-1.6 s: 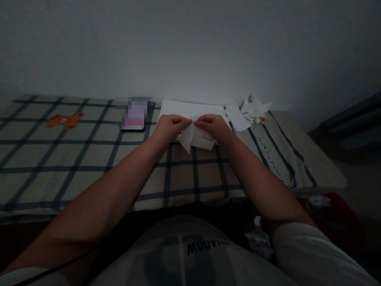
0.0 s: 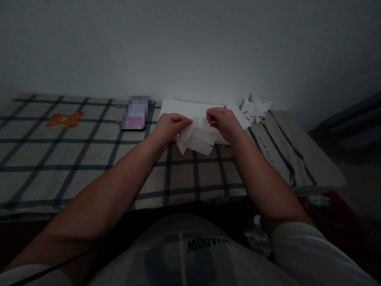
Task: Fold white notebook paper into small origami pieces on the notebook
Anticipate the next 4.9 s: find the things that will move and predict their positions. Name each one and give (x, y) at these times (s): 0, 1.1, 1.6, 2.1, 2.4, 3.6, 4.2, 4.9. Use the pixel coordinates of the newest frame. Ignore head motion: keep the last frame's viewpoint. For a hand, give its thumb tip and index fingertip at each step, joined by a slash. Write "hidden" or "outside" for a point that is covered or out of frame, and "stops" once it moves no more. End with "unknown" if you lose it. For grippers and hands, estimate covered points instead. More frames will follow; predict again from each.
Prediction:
folded white paper: (198, 135) (197, 135) (200, 133) (200, 132) (200, 131) (194, 134) (195, 140) (192, 141)
left hand: (192, 123)/(190, 126) (191, 121)/(190, 124) (194, 126)/(191, 127) (193, 125)/(191, 128) (192, 124)/(188, 127) (190, 123)/(187, 122) (192, 131)/(188, 133) (194, 129)/(186, 134)
right hand: (205, 111)/(208, 117) (198, 115)/(201, 118) (201, 113)/(203, 116) (197, 118)/(204, 123) (200, 114)/(207, 119) (197, 122)/(200, 125) (195, 129)/(199, 132) (197, 127)/(199, 129)

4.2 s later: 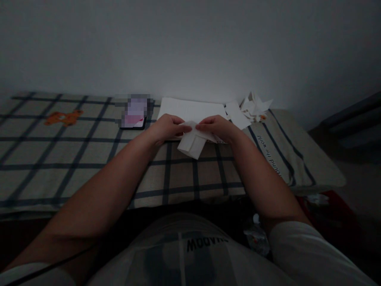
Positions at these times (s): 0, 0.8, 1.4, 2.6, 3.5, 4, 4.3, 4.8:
folded white paper: (195, 139) (192, 140) (191, 138) (192, 136) (191, 131) (194, 141) (194, 139) (192, 135)
left hand: (191, 129)/(187, 132) (194, 128)/(185, 133) (192, 123)/(186, 128) (190, 122)/(186, 123) (186, 117)/(181, 119) (195, 133)/(187, 139) (193, 135)/(187, 138) (190, 121)/(186, 131)

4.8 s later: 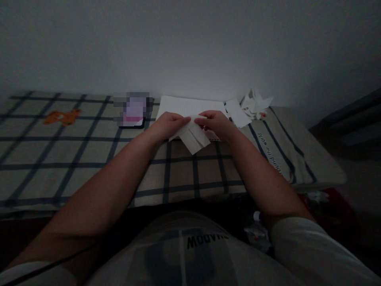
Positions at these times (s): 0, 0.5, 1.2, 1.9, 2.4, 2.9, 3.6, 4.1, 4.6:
folded white paper: (192, 133) (192, 131) (192, 131) (195, 129) (195, 130) (194, 131) (197, 126) stops
left hand: (190, 119)/(186, 130) (187, 117)/(185, 127) (191, 127)/(186, 130) (191, 123)/(190, 112) (187, 124)/(191, 113) (188, 123)/(191, 112) (192, 120)/(192, 122) stops
right hand: (194, 121)/(195, 123) (196, 128)/(188, 111) (193, 126)/(190, 112) (195, 121)/(197, 122) stops

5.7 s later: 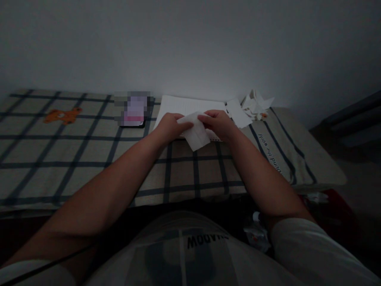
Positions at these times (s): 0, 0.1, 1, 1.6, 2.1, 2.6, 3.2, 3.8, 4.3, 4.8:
folded white paper: (195, 131) (195, 131) (194, 138) (191, 134) (190, 122) (187, 119) (188, 119) (193, 114) (192, 106) (194, 106)
left hand: (191, 126)/(188, 127) (192, 126)/(189, 127) (195, 124)/(189, 128) (187, 116)/(187, 121) (186, 113)/(182, 119) (184, 111)/(181, 116) (186, 113)/(182, 119) (190, 120)/(184, 124) (194, 116)/(191, 118) (194, 120)/(190, 124)
right hand: (195, 117)/(199, 121) (195, 116)/(199, 120) (192, 120)/(197, 124) (195, 114)/(199, 121) (195, 119)/(197, 122) (194, 122)/(193, 110) (194, 124)/(190, 113) (200, 114)/(203, 97) (192, 119)/(194, 125) (193, 118)/(197, 122)

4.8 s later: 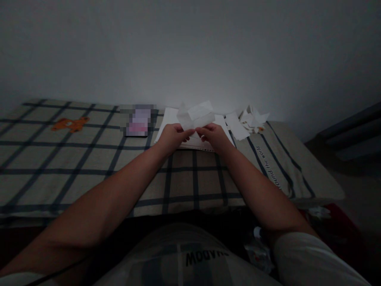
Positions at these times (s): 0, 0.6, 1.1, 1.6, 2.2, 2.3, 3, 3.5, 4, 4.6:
folded white paper: (195, 118) (194, 118) (189, 122) (190, 125) (190, 128) (190, 128) (195, 133) (196, 135) (194, 135) (192, 139)
left hand: (195, 131)/(191, 135) (193, 128)/(188, 132) (181, 119)/(177, 124) (184, 122)/(180, 127) (185, 121)/(182, 126) (185, 122)/(181, 129) (189, 126)/(187, 132) (195, 132)/(190, 134) (194, 131)/(188, 133) (192, 133)/(190, 120)
right hand: (195, 129)/(198, 133) (205, 119)/(209, 122) (200, 127)/(204, 126) (203, 130)/(196, 121) (198, 132)/(194, 131) (198, 131)/(196, 131) (201, 127)/(201, 129) (203, 126)/(202, 128) (199, 129)/(200, 129) (196, 132)/(197, 134)

